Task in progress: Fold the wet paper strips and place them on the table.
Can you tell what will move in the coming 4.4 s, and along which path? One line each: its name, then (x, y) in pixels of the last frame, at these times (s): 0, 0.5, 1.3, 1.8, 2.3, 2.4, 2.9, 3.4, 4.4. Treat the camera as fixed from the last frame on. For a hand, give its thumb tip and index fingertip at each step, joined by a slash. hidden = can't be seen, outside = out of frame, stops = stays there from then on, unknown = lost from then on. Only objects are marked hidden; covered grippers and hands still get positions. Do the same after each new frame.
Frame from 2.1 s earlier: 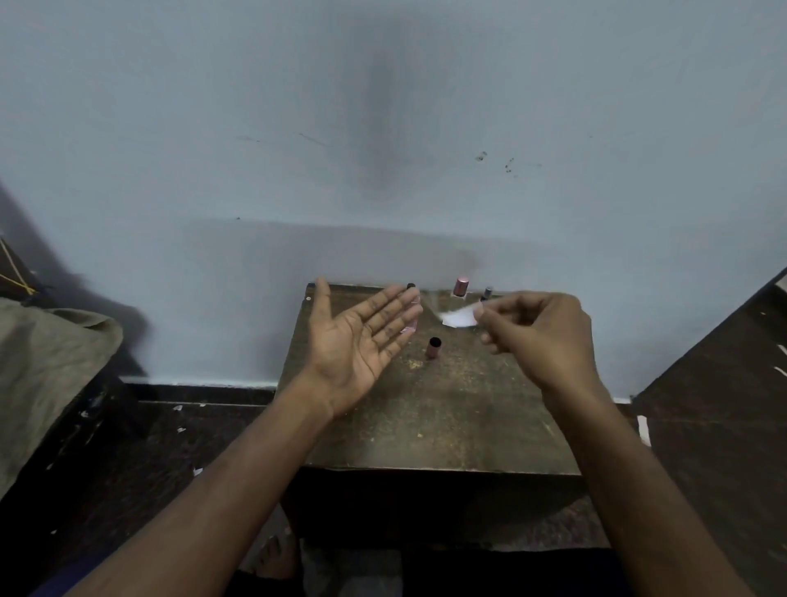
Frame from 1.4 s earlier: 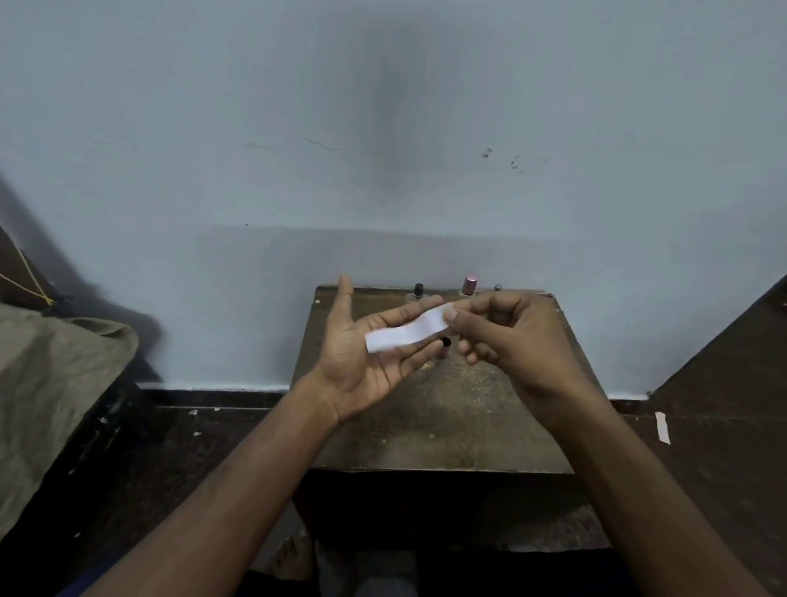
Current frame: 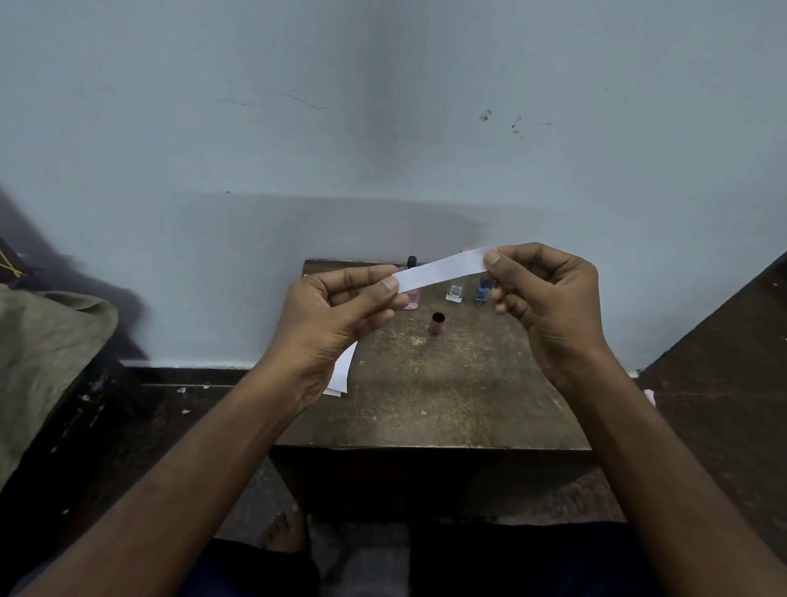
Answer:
white paper strip: (441, 270) (449, 268) (447, 304) (425, 339) (429, 296) (420, 290) (419, 295) (399, 300) (402, 362)
left hand: (393, 285)/(393, 274) (394, 283)/(395, 273) (389, 292)/(393, 286) (424, 330)/(427, 316) (395, 281)/(396, 269) (382, 274)/(382, 268) (380, 292)/(379, 280) (402, 314)/(392, 312) (400, 338)/(395, 334)
right hand: (492, 260)/(490, 260) (503, 262)/(504, 265) (486, 281)/(485, 279) (431, 322)/(446, 294) (426, 323)/(423, 314) (432, 326)/(429, 315) (468, 292)/(466, 286) (496, 274)/(488, 288) (482, 280)/(477, 297)

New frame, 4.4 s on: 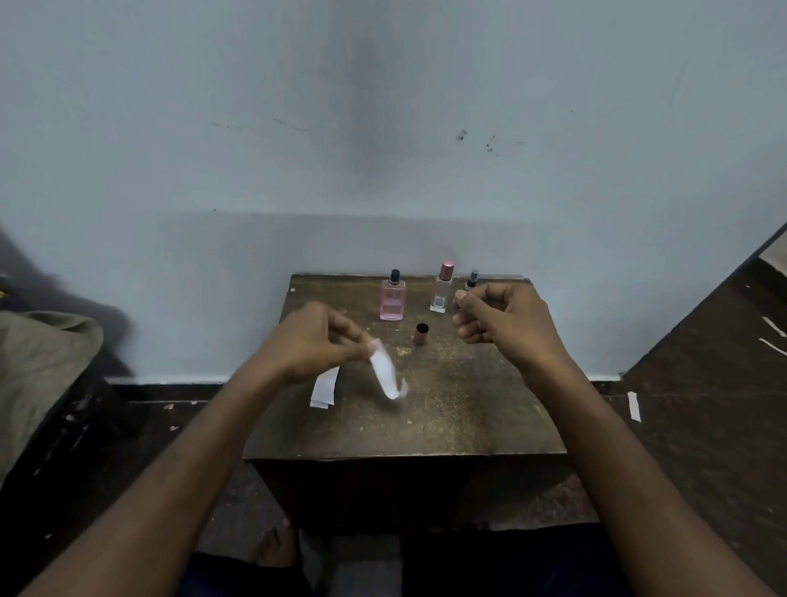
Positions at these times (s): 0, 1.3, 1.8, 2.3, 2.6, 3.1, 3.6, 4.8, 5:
white paper strip: (386, 373) (403, 355) (392, 362) (384, 371) (380, 370) (379, 367) (377, 346) stops
metallic pink bottle cap: (421, 334) (421, 334) (421, 334) (421, 334) (421, 334) (420, 330) (423, 277) (396, 275) (397, 274)
left hand: (384, 350)/(380, 346) (400, 335)/(399, 336) (376, 315)/(379, 314) (385, 334)/(383, 332) (381, 336)/(378, 330) (382, 329)/(381, 318) (369, 299)/(366, 283) (381, 303)/(378, 280) (376, 323)/(370, 314)
right hand: (461, 292)/(458, 309) (439, 288)/(418, 325) (406, 315)/(393, 335) (415, 355)/(423, 364) (432, 322)/(435, 315) (416, 339)/(407, 323) (416, 278)/(419, 256) (390, 281)/(400, 270) (388, 288)/(399, 255)

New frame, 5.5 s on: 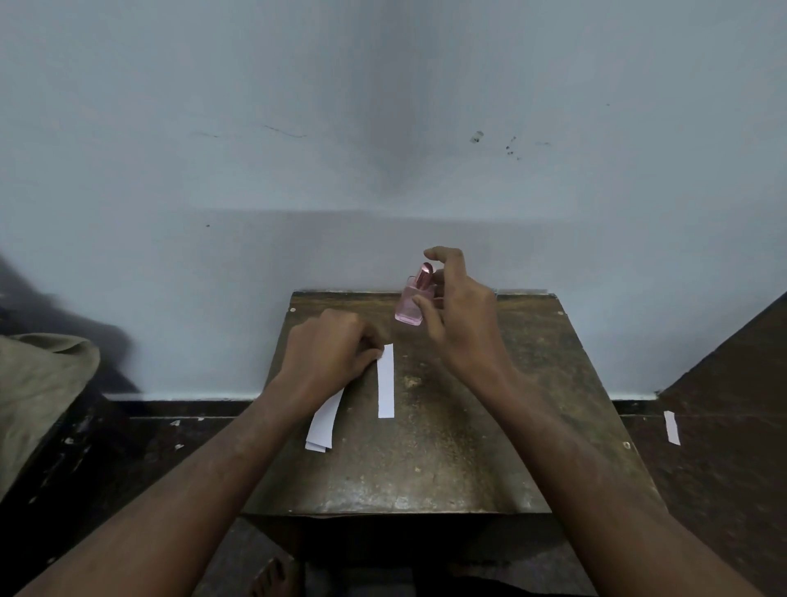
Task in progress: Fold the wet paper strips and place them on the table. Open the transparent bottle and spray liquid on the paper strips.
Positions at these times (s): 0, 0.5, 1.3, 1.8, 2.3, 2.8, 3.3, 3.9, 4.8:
stack of white paper strips: (323, 421) (323, 421) (323, 421) (307, 430) (322, 411) (320, 380) (314, 371) (318, 372) (319, 379)
pink perfume bottle: (412, 303) (395, 326) (385, 331) stops
metallic pink bottle cap: (423, 276) (400, 299) (387, 306) stops
left hand: (385, 340)/(384, 331) (361, 334)/(352, 328) (361, 378)/(321, 370) (332, 395)/(316, 402) (347, 369)/(329, 372) (323, 336)/(325, 345) (322, 323)/(327, 325) (323, 320)/(332, 325) (323, 322)/(323, 319)
right hand: (417, 299)/(429, 253) (395, 319)/(401, 273) (383, 315)/(407, 275) (352, 415)/(360, 405) (334, 434)/(337, 430) (328, 440)/(327, 388) (337, 405)/(329, 399) (339, 411)/(337, 402) (356, 400)/(355, 397)

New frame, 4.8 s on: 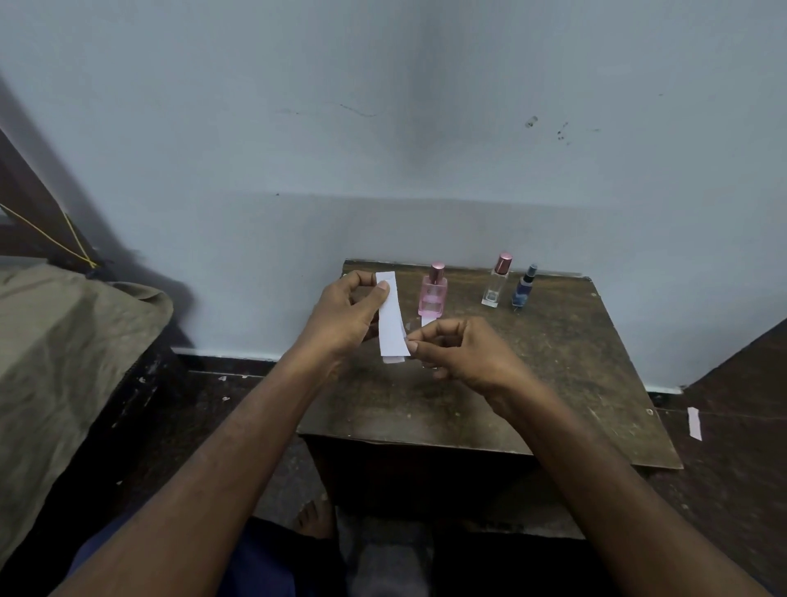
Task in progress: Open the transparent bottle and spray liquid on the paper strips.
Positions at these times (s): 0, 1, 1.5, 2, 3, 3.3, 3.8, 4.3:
white paper strip: hidden hidden (466, 324) (478, 329) (473, 347) (473, 362) (483, 367) (483, 367)
stack of white paper strips: (391, 318) (423, 332) (409, 334) (390, 358) (414, 338) stops
left hand: (385, 279)/(385, 277) (421, 305)/(417, 293) (414, 303)/(411, 290) (395, 332)/(386, 327) (460, 360)/(452, 366) (480, 369)/(466, 331) (492, 360)/(481, 328) (471, 336)/(465, 325)
right hand: (410, 347)/(409, 345) (422, 317)/(421, 315) (462, 310)/(465, 305) (463, 327)/(466, 315) (481, 324)/(482, 329) (471, 337)/(487, 334) (500, 271)/(519, 245) (496, 279)/(505, 274)

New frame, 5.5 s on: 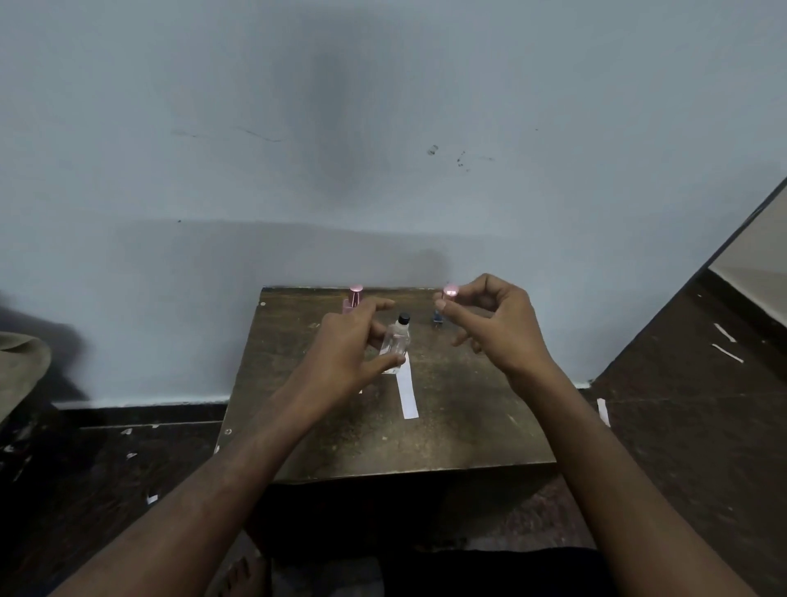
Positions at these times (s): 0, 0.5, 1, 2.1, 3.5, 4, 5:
white paper strip: (406, 388) (406, 388) (406, 388) (406, 388) (68, 312) (29, 304) (64, 296)
transparent spray bottle: (396, 345) (392, 349) (397, 344) (450, 290) (120, 305) (132, 263) (199, 238)
metallic pink bottle cap: (450, 294) (465, 331) hidden hidden (455, 338) stops
left hand: (404, 362)/(394, 304) (402, 367)/(394, 308) (409, 356)/(388, 294) (407, 372)/(397, 346) (12, 335)/(14, 325) outside (8, 329)/(9, 330)
right hand: (441, 302)/(455, 303) (467, 334)/(475, 338) (442, 280)/(439, 290) (436, 268)/(426, 247) (110, 298)/(104, 270) (128, 252)/(122, 227) (206, 220)/(194, 221)

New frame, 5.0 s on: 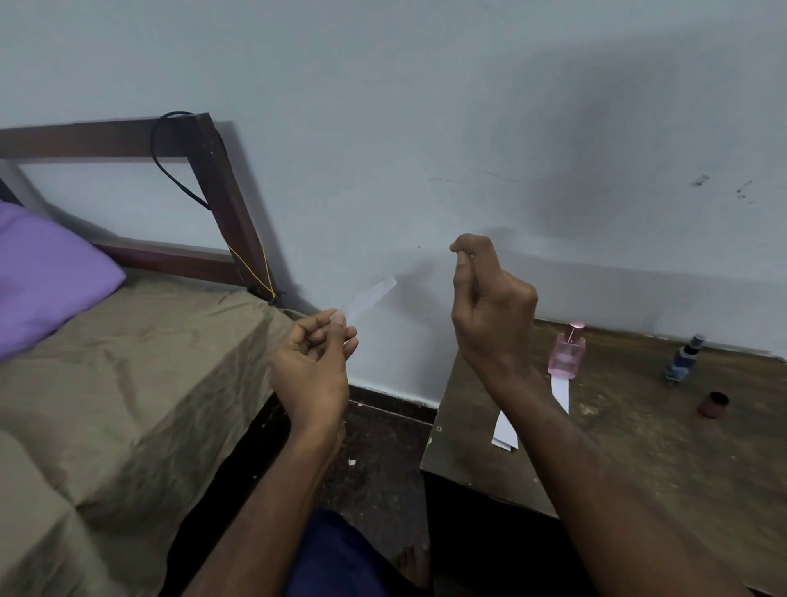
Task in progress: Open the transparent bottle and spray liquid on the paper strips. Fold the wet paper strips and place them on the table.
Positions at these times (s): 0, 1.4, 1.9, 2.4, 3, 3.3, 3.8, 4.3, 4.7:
white paper strip: (368, 299) (339, 277) (334, 191) (431, 265) (450, 304) (493, 290) (454, 298) (495, 332) (502, 330)
transparent spray bottle: (465, 267) (490, 285) (549, 319) (666, 317) (637, 358) (628, 365) stops
left hand: (337, 316)/(335, 317) (331, 298)/(328, 297) (332, 250)/(335, 254) (418, 267)/(413, 276) (442, 294)/(432, 295) (455, 282)/(448, 285) (441, 275)/(447, 273) (495, 336)/(477, 313) (501, 336)/(491, 301)
right hand: (471, 253)/(460, 252) (477, 266)/(479, 253) (531, 314)/(537, 281) (640, 309)/(671, 305) (634, 352)/(640, 328) (632, 355)/(642, 333) (646, 326)/(662, 303) (504, 357)/(502, 321) (500, 336)/(501, 326)

